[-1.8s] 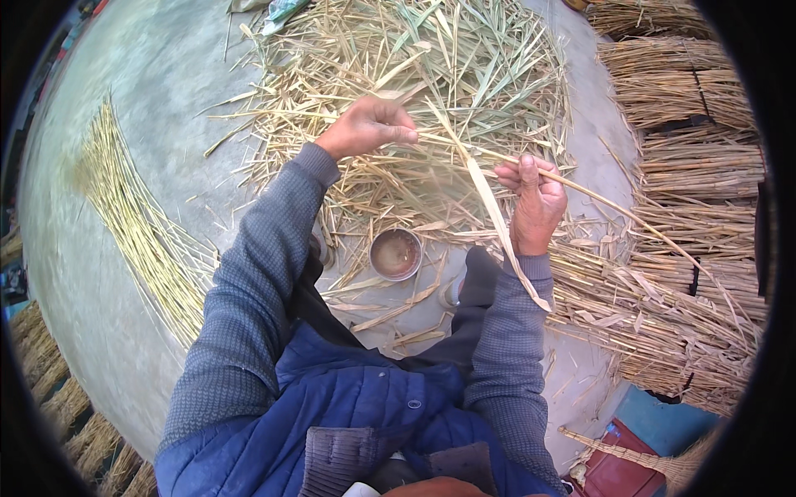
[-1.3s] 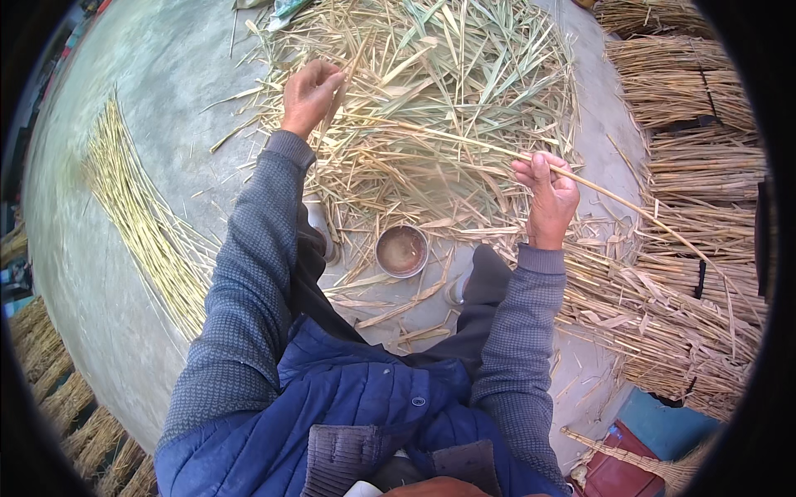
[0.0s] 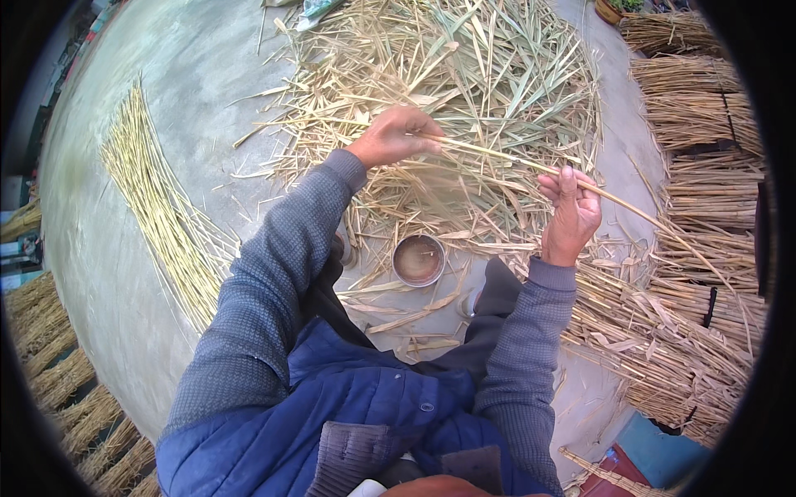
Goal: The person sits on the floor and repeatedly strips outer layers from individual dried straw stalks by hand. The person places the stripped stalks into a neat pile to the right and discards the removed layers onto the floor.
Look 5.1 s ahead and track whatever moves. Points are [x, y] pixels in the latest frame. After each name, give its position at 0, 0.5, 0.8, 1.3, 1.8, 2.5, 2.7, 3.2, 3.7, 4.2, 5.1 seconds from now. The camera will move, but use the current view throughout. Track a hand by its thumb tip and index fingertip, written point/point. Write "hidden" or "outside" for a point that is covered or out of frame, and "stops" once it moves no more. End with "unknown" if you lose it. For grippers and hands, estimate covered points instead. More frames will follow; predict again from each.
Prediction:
long dried straw stalk: [560, 174] [551, 172] [564, 186] [568, 187] [559, 184] [547, 178] [543, 178] [538, 172] [538, 177] [544, 188] [535, 172]
dry tan leaf sheath: hidden hidden hidden hidden hidden hidden hidden hidden [590, 176] [425, 33] hidden
left hand: [439, 152]/[437, 136] [431, 118]/[428, 120] [428, 115]/[418, 99] [433, 144]/[428, 133] [493, 165]/[490, 161] [449, 131]/[444, 132] [421, 101]/[417, 103] [462, 147]/[456, 140] [492, 173]/[493, 153] [417, 69]/[415, 69] [465, 149]/[461, 145]
right hand: [570, 173]/[566, 171] [573, 172]/[570, 172] [536, 170]/[533, 169] [556, 174]/[548, 171] [546, 175]/[539, 166] [564, 179]/[558, 172] [567, 181]/[560, 177] [536, 172]/[533, 165] [546, 176]/[538, 172] [556, 188]/[550, 183] [563, 179]/[555, 174]

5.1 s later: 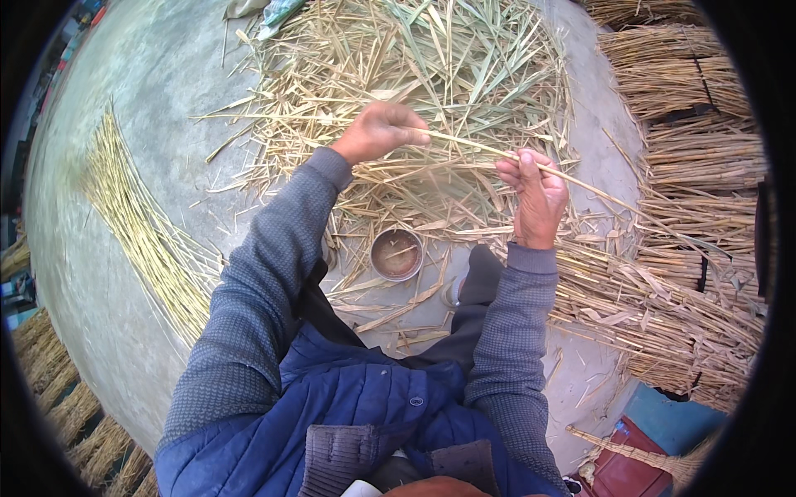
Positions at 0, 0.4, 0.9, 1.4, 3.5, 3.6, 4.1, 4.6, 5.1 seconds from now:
long dried straw stalk: [498, 152] [499, 154] [498, 156] [491, 145] [477, 154] [475, 151] [464, 142] [471, 139] [459, 144]
green leaf with sheath: hidden hidden hidden hidden [535, 93] [423, 29] hidden hidden hidden
left hand: [424, 137]/[421, 134] [388, 109]/[375, 92] [390, 103]/[386, 109] [419, 138]/[410, 128] [453, 135]/[448, 132] [400, 77]/[397, 77] [418, 136]/[413, 118] [419, 130]/[415, 128] [436, 126]/[427, 118]
right hand: [527, 155]/[519, 151] [529, 158]/[523, 154] [521, 162]/[522, 153] [525, 149]/[517, 148] [509, 158]/[506, 154] [518, 160]/[515, 157] [525, 154]/[520, 151] [521, 150]/[514, 151] [497, 149]/[494, 147]

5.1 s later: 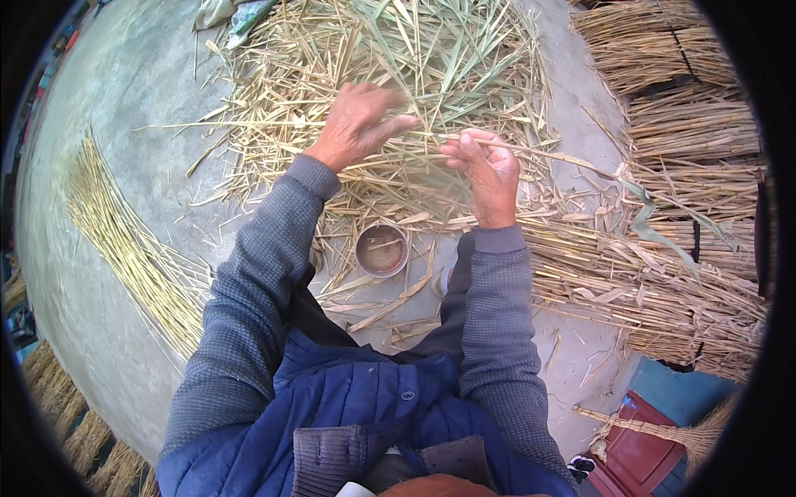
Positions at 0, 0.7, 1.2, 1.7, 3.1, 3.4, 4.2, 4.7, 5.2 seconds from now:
long dried straw stalk: [429, 134] [417, 125] [425, 128] [414, 119] [412, 129] [405, 123] [403, 134] [400, 124] [403, 126]
dry tan leaf sheath: hidden [515, 127] [338, 14] hidden hidden hidden hidden hidden hidden
left hand: [404, 118]/[394, 111] [424, 134]/[416, 127] [321, 63]/[313, 65] [439, 130]/[433, 120] [372, 97]/[357, 86] [416, 132]/[408, 124] [378, 73]/[374, 76] [428, 133]/[419, 128] [397, 127]/[385, 129]
right hand: [469, 135]/[466, 134] [488, 134]/[478, 134] [511, 140]/[505, 139] [486, 122]/[480, 124] [477, 132]/[473, 131] [476, 130]/[469, 130] [492, 145]/[488, 141] [475, 131]/[470, 128] [491, 138]/[488, 128]

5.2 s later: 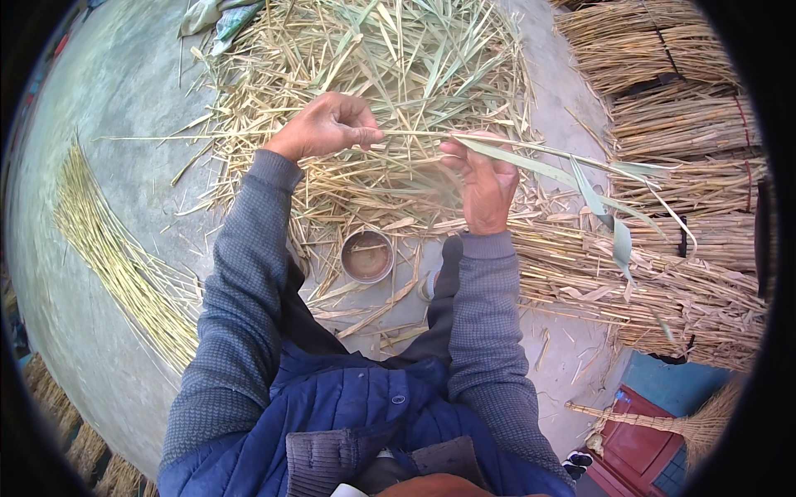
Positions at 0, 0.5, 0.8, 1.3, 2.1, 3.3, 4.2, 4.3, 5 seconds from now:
long dried straw stalk: [386, 133] [379, 132] [380, 135] [372, 131] [388, 139] [337, 131] [222, 154] [205, 159] [113, 295]
green leaf with sheath: [541, 168] [541, 143] [528, 134] hidden hidden hidden hidden hidden hidden
leafy green stalk tip: hidden hidden hidden [564, 164] [540, 146] [543, 153] [514, 82] [471, 52] hidden
left hand: [380, 134]/[368, 136] [412, 145]/[405, 133] [407, 129]/[399, 123] [393, 124]/[384, 115] [386, 142]/[375, 135] [355, 131]/[349, 126] [343, 152]/[331, 149] [320, 164]/[309, 163] [177, 376]/[176, 372]
right hand: [473, 143]/[471, 133] [470, 137]/[462, 139] [469, 136]/[460, 139] [448, 133]/[444, 132] [467, 140]/[462, 139] [467, 135]/[460, 130] [453, 154]/[457, 145] [445, 144]/[451, 134] [419, 169]/[423, 155]

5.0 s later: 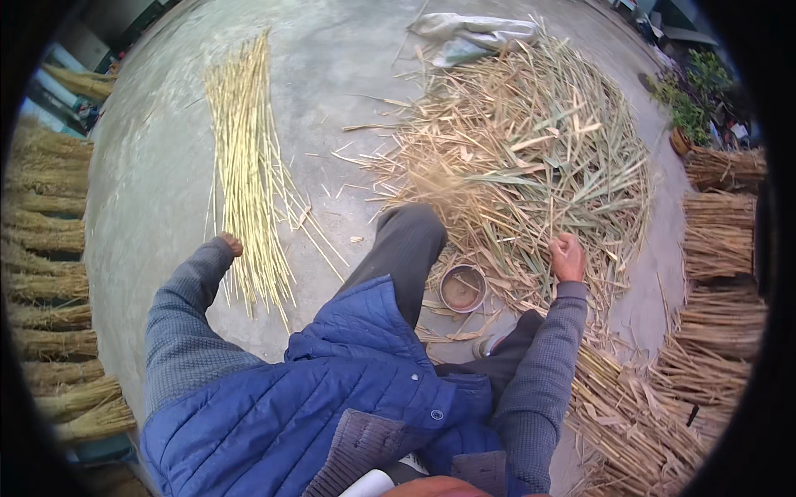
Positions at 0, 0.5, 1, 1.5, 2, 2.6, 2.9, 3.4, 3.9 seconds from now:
long dried straw stalk: hidden hidden hidden hidden hidden [658, 377] [656, 313] [657, 327] [644, 320]
left hand: [229, 256]/[232, 254] [311, 262]/[309, 257] [307, 259]/[301, 255] [306, 254]/[302, 250] [298, 252]/[297, 246] [339, 226]/[336, 219] [495, 194]/[497, 178] [556, 249]/[557, 246] [538, 199]/[538, 182]
right hand: [551, 243]/[557, 236] [580, 344]/[584, 341] [588, 406]/[593, 409] [606, 392]/[605, 395] [622, 394]/[617, 399] [645, 357]/[644, 354] [659, 308]/[657, 303] [660, 324]/[658, 315] [643, 308]/[638, 307]

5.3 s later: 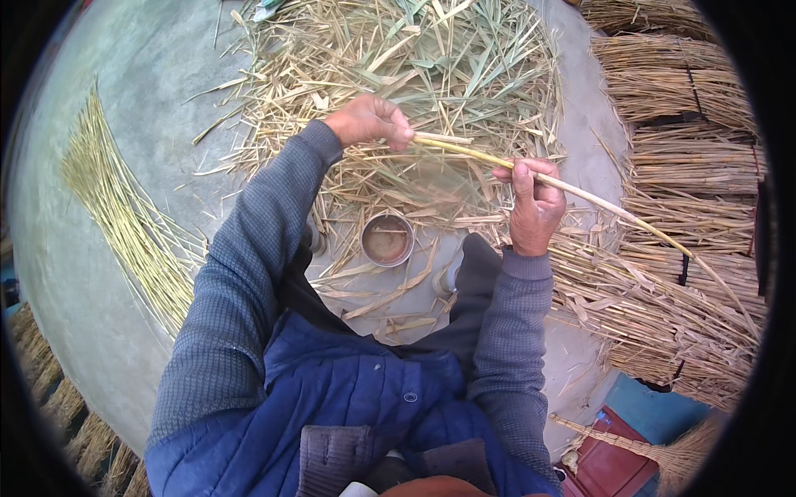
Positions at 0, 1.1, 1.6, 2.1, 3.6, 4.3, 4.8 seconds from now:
long dried straw stalk: [553, 181] [539, 157] [528, 152] [521, 154] [502, 139] [480, 136] [495, 137]
left hand: [409, 134]/[404, 137] [366, 120]/[362, 112] [321, 116]/[309, 109] [437, 151]/[436, 130] [405, 128]/[402, 113] [362, 68]/[351, 64] [346, 115]/[337, 108]
right hand: [517, 167]/[518, 163] [502, 136]/[494, 138] [609, 179]/[600, 176] [541, 154]/[536, 151] [535, 143]/[526, 143] [518, 132]/[505, 140] [533, 137]/[522, 139]

